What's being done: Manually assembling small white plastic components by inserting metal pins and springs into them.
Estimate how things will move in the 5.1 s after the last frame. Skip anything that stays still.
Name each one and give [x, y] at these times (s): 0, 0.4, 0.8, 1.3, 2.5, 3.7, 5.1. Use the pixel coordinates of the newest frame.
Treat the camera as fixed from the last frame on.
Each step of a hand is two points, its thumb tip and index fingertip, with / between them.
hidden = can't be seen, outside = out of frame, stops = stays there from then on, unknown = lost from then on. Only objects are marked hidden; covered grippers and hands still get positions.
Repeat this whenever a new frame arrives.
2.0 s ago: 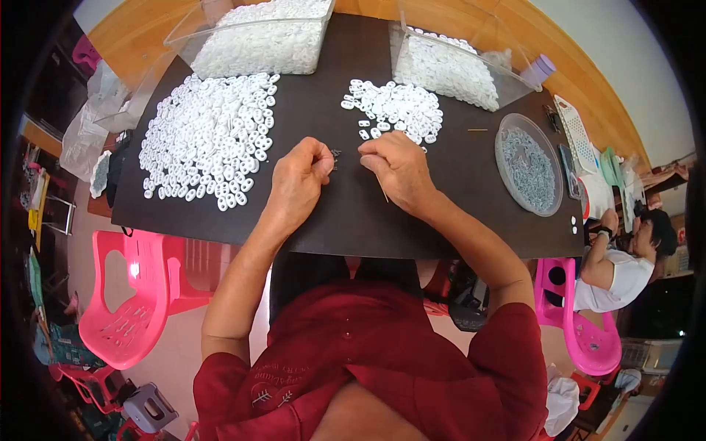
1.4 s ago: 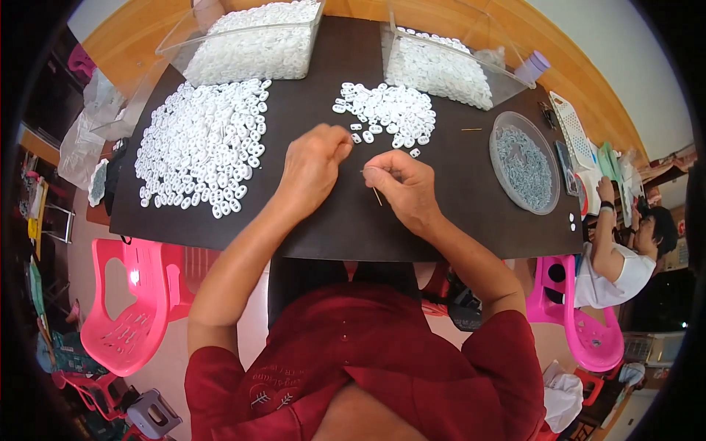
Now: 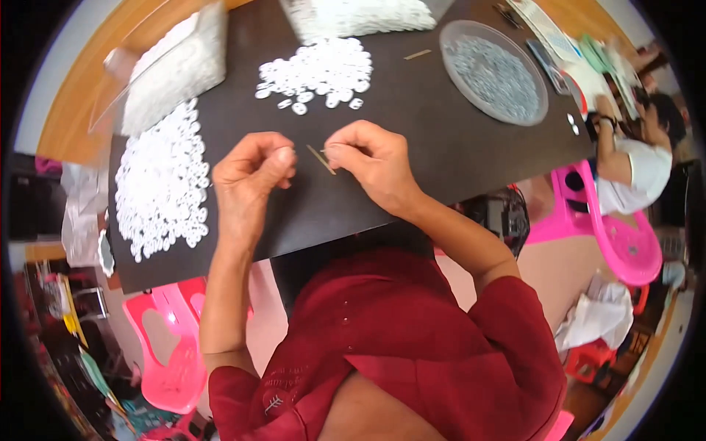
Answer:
small white plastic insert: hidden [278, 177] [278, 185] [278, 191] [287, 188] [270, 183] [264, 193]
white oval two-hole plastic shell: [332, 100] [332, 100] [332, 100] [332, 100] [328, 99] [282, 169] [262, 180]
small metal spring: [323, 151] [296, 173] [287, 184] [281, 192] [288, 184] [271, 180] hidden
left hand: [286, 151]/[288, 145] [276, 177]/[281, 172] [274, 188]/[279, 182] [275, 193]/[277, 191] [281, 189]/[287, 182] [263, 186]/[269, 178] [258, 196]/[261, 186]
right hand: [331, 152]/[330, 151] [305, 172]/[304, 168] [295, 181]/[291, 177] [289, 188]/[286, 186] [339, 98]/[330, 90] [290, 174]/[281, 166] [265, 174]/[263, 169]

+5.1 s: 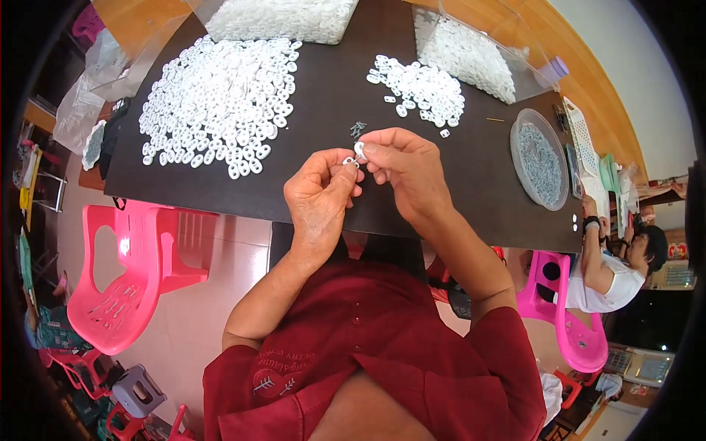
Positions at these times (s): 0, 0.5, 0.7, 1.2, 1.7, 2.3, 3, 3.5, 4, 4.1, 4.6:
small white plastic insert: [350, 163] [349, 165] [349, 165] [353, 161] [358, 164] [362, 170] [359, 176] [361, 177] [365, 173] [366, 170] [365, 188]
white oval two-hole plastic shell: [360, 151] [359, 153] [357, 154] [358, 160] [364, 161] [369, 166] [365, 173] [368, 173] [380, 169] [382, 166] [376, 182]
left hand: [352, 163]/[355, 156] [350, 165]/[354, 160] [350, 166]/[355, 159] [354, 164]/[354, 146] [350, 159]/[355, 148] [352, 165]/[356, 149] [344, 174]/[350, 162] [346, 176]/[355, 166] [348, 169]/[357, 165] [347, 167]/[359, 162] [349, 188]/[358, 176]
right hand: [368, 148]/[364, 142] [369, 154]/[365, 144] [367, 157]/[363, 146] [371, 164]/[362, 151] [367, 173]/[366, 148] [364, 183]/[372, 158] [357, 186]/[365, 161] [358, 184]/[371, 171] [363, 178]/[374, 164] [361, 177]/[376, 158] [360, 199]/[373, 170]

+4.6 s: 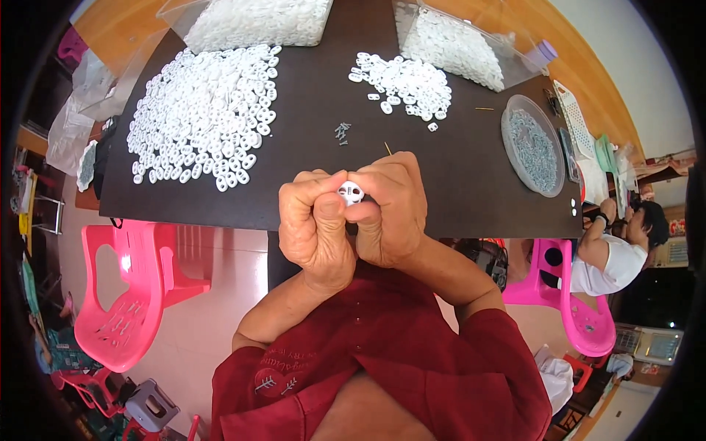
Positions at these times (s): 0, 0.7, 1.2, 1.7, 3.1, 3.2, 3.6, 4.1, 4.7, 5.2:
left hand: [332, 195]/[341, 182] [300, 162]/[294, 142] [336, 150]/[338, 140] [332, 136]/[329, 136] [337, 139]/[330, 145] [336, 134]/[329, 142] [336, 127]/[327, 140] [366, 137]/[362, 134] [428, 130]/[429, 127] [429, 130]/[429, 126]
right hand: [344, 205]/[355, 174] [470, 56]/[473, 53] [494, 26]/[497, 23] [394, 122]/[392, 114] [346, 141]/[343, 135] [346, 140]/[343, 136] [356, 142]/[353, 141] [454, 140]/[457, 139] stops

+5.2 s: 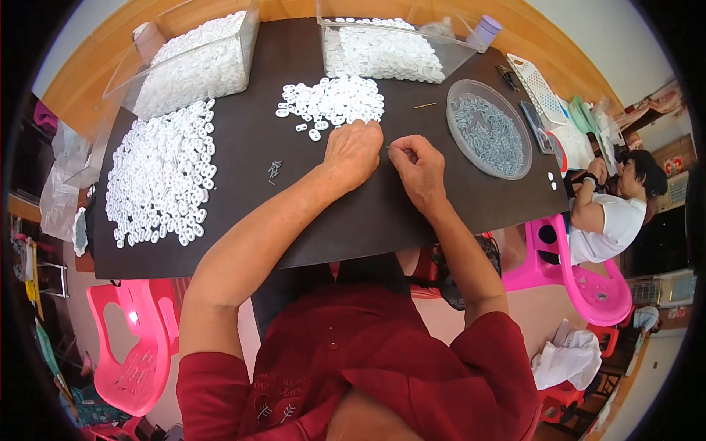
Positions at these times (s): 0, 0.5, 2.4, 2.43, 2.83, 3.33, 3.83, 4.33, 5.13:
small white plastic insert: hidden hidden [266, 199] [265, 198] [257, 205] [256, 211] [260, 207] [252, 204] [227, 198]
small metal spring: [388, 148] [402, 137] [289, 192] [288, 193] [279, 200] [274, 207] [274, 206] [262, 198] [243, 186]
left hand: [367, 143]/[367, 139] [374, 146]/[377, 138] [266, 194]/[270, 190] [266, 196]/[268, 191] [263, 202]/[266, 195] [263, 205]/[269, 205] [267, 205]/[271, 205] [261, 202]/[262, 200] [234, 194]/[238, 186]
right hand: [394, 151]/[397, 149] [406, 142]/[407, 140] [299, 195]/[298, 190] [296, 196]/[296, 190] [289, 200]/[288, 196] [284, 205]/[281, 201] [281, 204]/[280, 201] [270, 199]/[271, 198] [269, 210]/[278, 208]

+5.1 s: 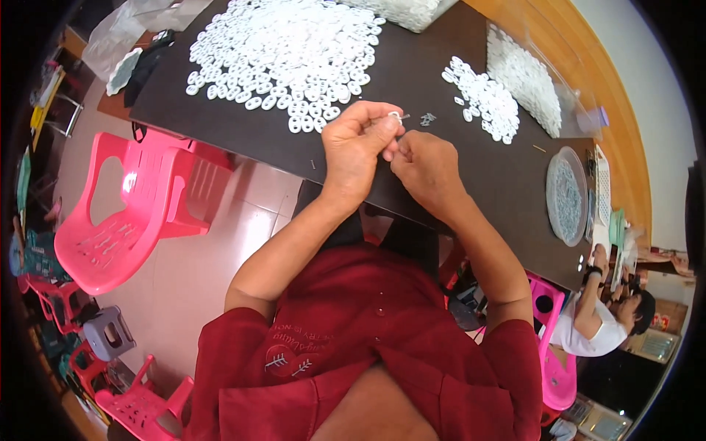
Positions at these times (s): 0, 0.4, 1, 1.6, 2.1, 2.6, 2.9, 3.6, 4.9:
small white plastic insert: [394, 116] [378, 119] [309, 99] [409, 89] [408, 118] [448, 132] [421, 133] [436, 128] [425, 141]
white oval two-hole plastic shell: [468, 115] [468, 115] [468, 115] [468, 115] [468, 115] [468, 115] [467, 114] [452, 144] [450, 141]
small metal spring: [405, 116] [388, 119] [403, 103] [418, 88] [417, 116] [457, 134] [430, 135] [446, 130] [434, 142]
wooden toothpick: hidden [448, 146] [536, 146] [550, 160] stops
left hand: [392, 116]/[397, 112] [380, 121]/[382, 115] [307, 99]/[312, 93] [410, 89]/[411, 89] [408, 114]/[412, 117] [451, 130]/[451, 130] [423, 131]/[425, 131] [438, 125]/[440, 124] [427, 142]/[430, 133]
right hand: [396, 151]/[405, 154] [456, 159]/[462, 164] [536, 149]/[540, 151] [495, 146]/[499, 144] [496, 149]/[499, 144] [484, 132]/[485, 126] [463, 119]/[469, 119] [455, 152]/[450, 148] [450, 142]/[445, 130]

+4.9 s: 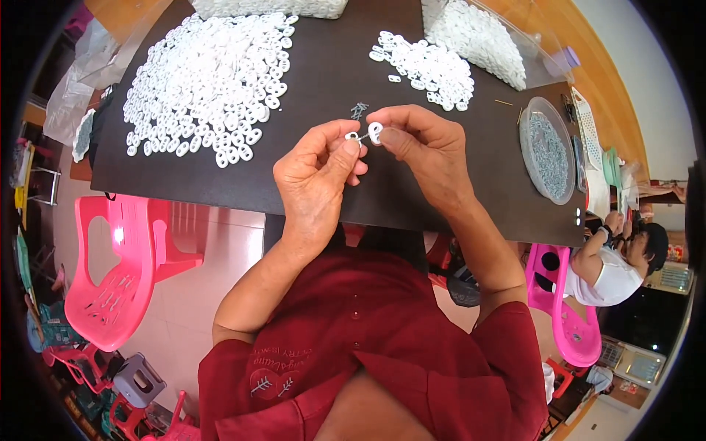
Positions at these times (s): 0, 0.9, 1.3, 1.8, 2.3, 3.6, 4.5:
small white plastic insert: [353, 138] [347, 142] [352, 142] [357, 151] [357, 154] [347, 175] [350, 171]
white oval two-hole plastic shell: [375, 133] [353, 138] [353, 141] [359, 148] [359, 149] [344, 167] [353, 168]
left hand: [354, 140]/[358, 128] [348, 145]/[349, 126] [347, 146]/[350, 127] [347, 152]/[351, 136] [346, 150]/[351, 135] [328, 169]/[336, 148] [333, 173]/[344, 158]
right hand: [382, 132]/[374, 119] [366, 140]/[361, 129] [369, 150]/[359, 129] [369, 158]/[361, 135] [363, 160]/[366, 137] [346, 177]/[355, 148] [349, 175]/[351, 155]

